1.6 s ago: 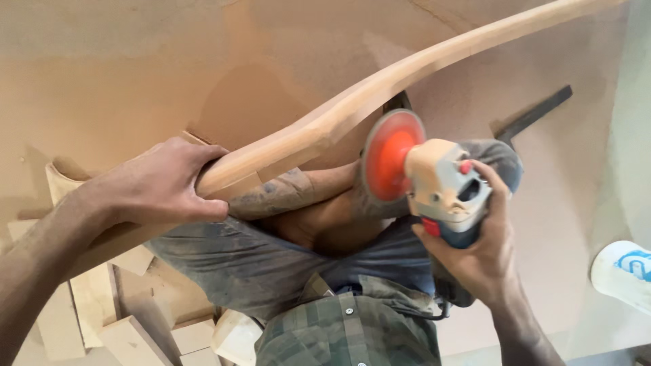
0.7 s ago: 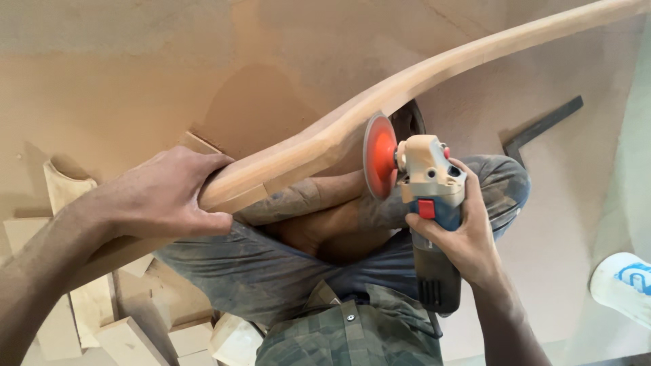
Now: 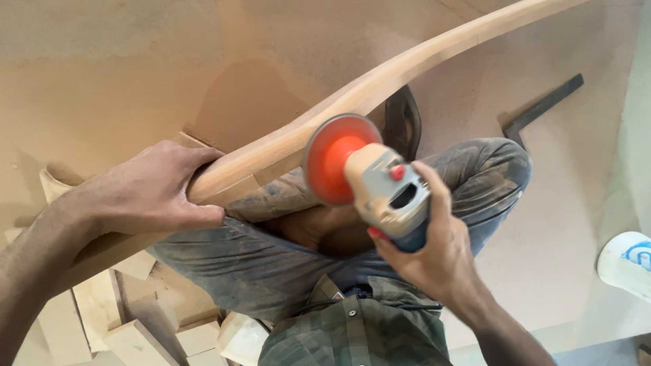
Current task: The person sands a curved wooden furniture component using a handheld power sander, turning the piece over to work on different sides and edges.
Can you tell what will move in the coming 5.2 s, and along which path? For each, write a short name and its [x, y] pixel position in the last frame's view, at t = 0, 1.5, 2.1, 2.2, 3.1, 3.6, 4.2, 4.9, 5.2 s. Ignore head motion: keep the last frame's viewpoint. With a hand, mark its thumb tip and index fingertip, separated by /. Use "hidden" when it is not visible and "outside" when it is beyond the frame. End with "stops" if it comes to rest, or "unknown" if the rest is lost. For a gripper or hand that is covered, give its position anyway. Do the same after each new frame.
curved wooden furniture piece: [392, 74] [394, 74] [383, 75] [384, 72] [386, 72] [394, 68] [381, 45] [347, 68] [351, 62]
handheld power sander with orange disc: [392, 198] [428, 182] [414, 188] [393, 193] [376, 208] [386, 189] [484, 204] [465, 204] [460, 206]
left hand: [216, 216]/[218, 164] [216, 220]/[216, 181] [223, 225]/[219, 178] [223, 223]/[214, 184] [213, 226]/[216, 175] [211, 230]/[213, 172] [230, 234]/[209, 169] [222, 216]/[188, 161] [236, 211]/[186, 163]
right hand: [375, 236]/[422, 162] [404, 207]/[439, 135] [395, 221]/[431, 143] [386, 238]/[416, 158] [368, 250]/[402, 176] [376, 229]/[406, 163] [474, 226]/[465, 184] [466, 225]/[450, 193] [461, 225]/[445, 197]

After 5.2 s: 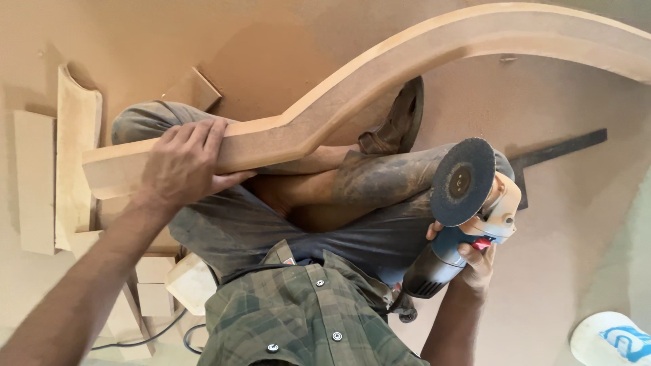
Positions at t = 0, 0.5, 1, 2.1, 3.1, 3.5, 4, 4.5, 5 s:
curved wooden furniture piece: [392, 63] [398, 56] [409, 54] [433, 42] [241, 41] [184, 50] outside outside outside
handheld power sander with orange disc: [468, 229] [469, 225] [470, 231] [479, 242] [492, 249] [500, 235] [583, 234] [457, 107] [417, 7]
left hand: [250, 176]/[218, 119] [308, 159]/[276, 106] [305, 162]/[283, 106] [345, 117]/[324, 75] [111, 101]/[65, 46] [283, 14]/[290, 9] outside outside [226, 5]/outside
right hand: [463, 247]/[455, 217] [462, 247]/[458, 209] [466, 251]/[459, 213] [476, 274]/[472, 213] [492, 274]/[480, 227] [515, 256]/[508, 206] outside/[603, 191] [520, 104]/[460, 66] [371, 26]/outside

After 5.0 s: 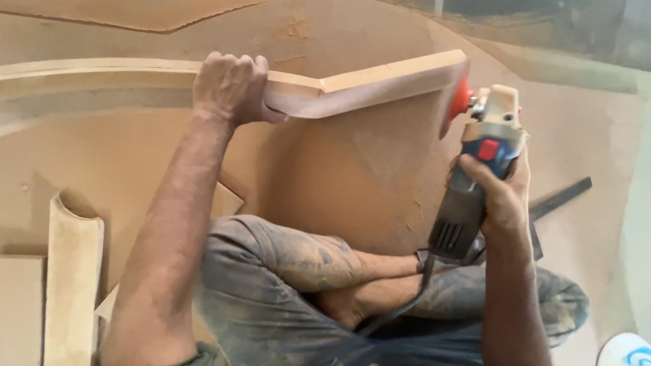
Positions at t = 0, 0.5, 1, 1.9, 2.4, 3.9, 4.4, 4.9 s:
curved wooden furniture piece: [168, 81] [179, 78] [187, 76] [289, 85] [284, 86] [283, 86] [287, 85] [288, 84]
handheld power sander with orange disc: [486, 147] [378, 117] [393, 116] [511, 110] [377, 116] [504, 97] [388, 115] [385, 113]
right hand: [464, 159]/[488, 130] [367, 145]/[406, 90] [381, 140]/[424, 90] [485, 126]/[542, 96] [369, 144]/[405, 89] [475, 121]/[490, 102] [374, 144]/[392, 127] [367, 136]/[391, 119]

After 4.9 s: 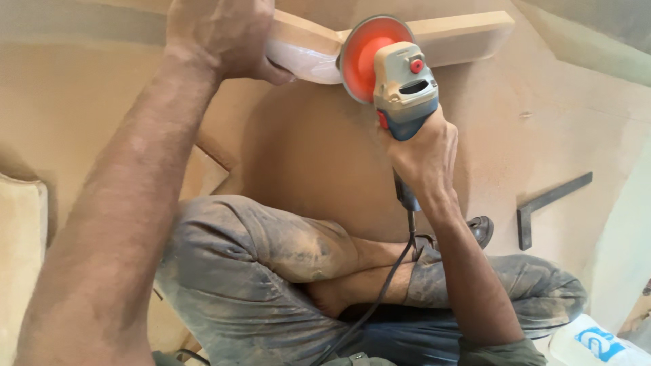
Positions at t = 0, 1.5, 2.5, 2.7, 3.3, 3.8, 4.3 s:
curved wooden furniture piece: [290, 43] [289, 45] [308, 48] [295, 45] [288, 45] [300, 45] [302, 49]
handheld power sander with orange disc: [404, 95] [397, 98] [550, 90] [541, 96] [397, 98] [447, 90] [532, 88]
right hand: [380, 120]/[410, 103] [377, 127]/[407, 103] [519, 99]/[534, 98] [506, 113]/[520, 105] [379, 129]/[407, 108] [424, 122]/[456, 103] [500, 106]/[516, 101]

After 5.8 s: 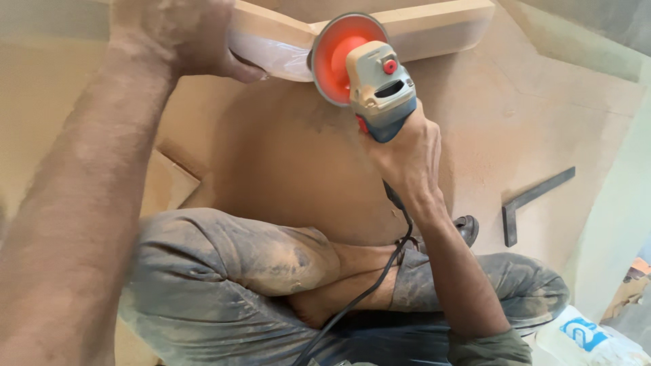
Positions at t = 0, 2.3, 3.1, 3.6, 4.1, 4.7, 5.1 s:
curved wooden furniture piece: [264, 39] hidden [276, 47] [271, 46] [279, 43] [269, 48] [260, 46]
handheld power sander with orange disc: [381, 94] [403, 103] [415, 106] [383, 102] [464, 82] [528, 97] [526, 92]
right hand: [362, 126]/[392, 102] [377, 129]/[409, 107] [386, 135]/[414, 112] [362, 130]/[398, 110] [435, 109]/[471, 94] [496, 115]/[512, 110] [496, 108]/[521, 100]

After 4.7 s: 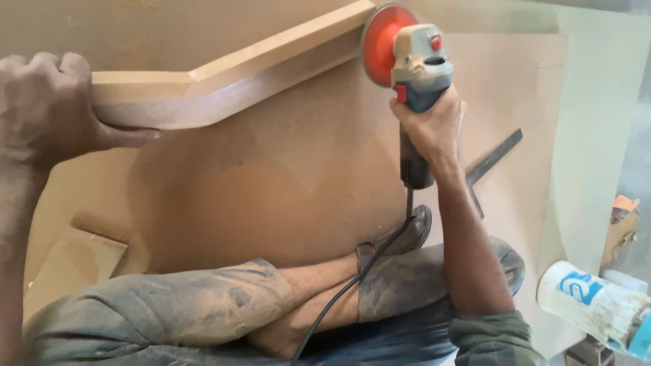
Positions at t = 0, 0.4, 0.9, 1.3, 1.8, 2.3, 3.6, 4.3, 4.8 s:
curved wooden furniture piece: [158, 100] [152, 99] [152, 101] [150, 103] [150, 123] [161, 142] [147, 101] [156, 98] [157, 101]
handheld power sander with orange disc: [420, 76] [416, 72] [397, 80] [429, 66] [412, 95] [422, 105] [277, 117] [341, 90] [437, 63]
left hand: [151, 138]/[69, 98] [140, 130]/[66, 95] [141, 137]/[63, 101] [140, 139]/[60, 103] [159, 157]/[71, 121] [160, 158]/[92, 158] [150, 140]/[77, 88] [156, 144]/[71, 86] [159, 142]/[71, 99]
right hand: [396, 102]/[412, 91] [394, 95]/[417, 80] [377, 105]/[404, 84] [404, 92]/[420, 83] [384, 118]/[399, 99] [391, 128]/[409, 109] [268, 153]/[291, 122] [325, 122]/[348, 96] [413, 85]/[427, 80]

